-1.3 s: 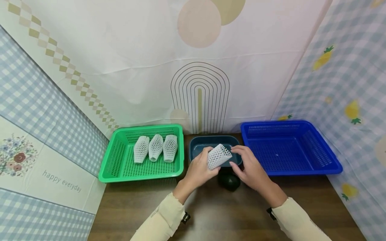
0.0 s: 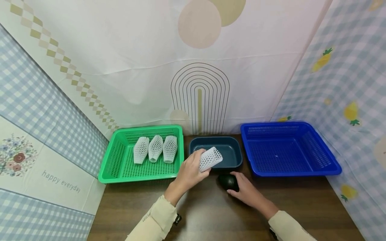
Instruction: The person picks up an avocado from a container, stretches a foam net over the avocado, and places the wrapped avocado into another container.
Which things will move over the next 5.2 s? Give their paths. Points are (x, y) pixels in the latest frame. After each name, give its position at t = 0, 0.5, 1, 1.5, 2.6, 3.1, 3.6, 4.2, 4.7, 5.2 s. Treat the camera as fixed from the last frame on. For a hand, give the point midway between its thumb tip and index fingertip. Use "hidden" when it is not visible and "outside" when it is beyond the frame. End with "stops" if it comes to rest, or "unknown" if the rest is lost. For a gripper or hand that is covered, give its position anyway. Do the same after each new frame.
dark green avocado: (228, 181) (228, 182) (233, 171) (236, 155) (223, 160) (220, 164) (221, 161) (223, 159) (221, 161) (218, 163)
white foam net: (210, 159) (209, 159) (209, 157) (210, 158) (213, 162) (215, 165) (216, 162) (219, 159) (219, 161) (218, 163)
left hand: (209, 159) (209, 159) (208, 158) (209, 158) (216, 160) (222, 165) (217, 158) (217, 159) (219, 162) (220, 162)
right hand: (230, 181) (229, 180) (234, 170) (239, 155) (225, 159) (222, 164) (227, 159) (233, 156) (228, 158) (222, 161)

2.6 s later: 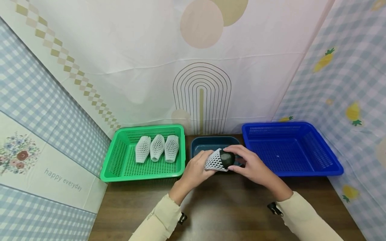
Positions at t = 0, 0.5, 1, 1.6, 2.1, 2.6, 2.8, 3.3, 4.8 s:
dark green avocado: (224, 159) (221, 164) (222, 161) (224, 159) (222, 161) (219, 163) (217, 163) (199, 155) (145, 134)
white foam net: (215, 161) (217, 164) (218, 162) (220, 159) (221, 161) (219, 163) (217, 163) (201, 154) (145, 133)
left hand: (217, 160) (223, 164) (218, 158) (218, 158) (221, 161) (221, 162) (219, 163) (202, 155) (146, 133)
right hand: (226, 159) (223, 163) (228, 159) (235, 156) (229, 158) (223, 161) (222, 161) (220, 154) (184, 179)

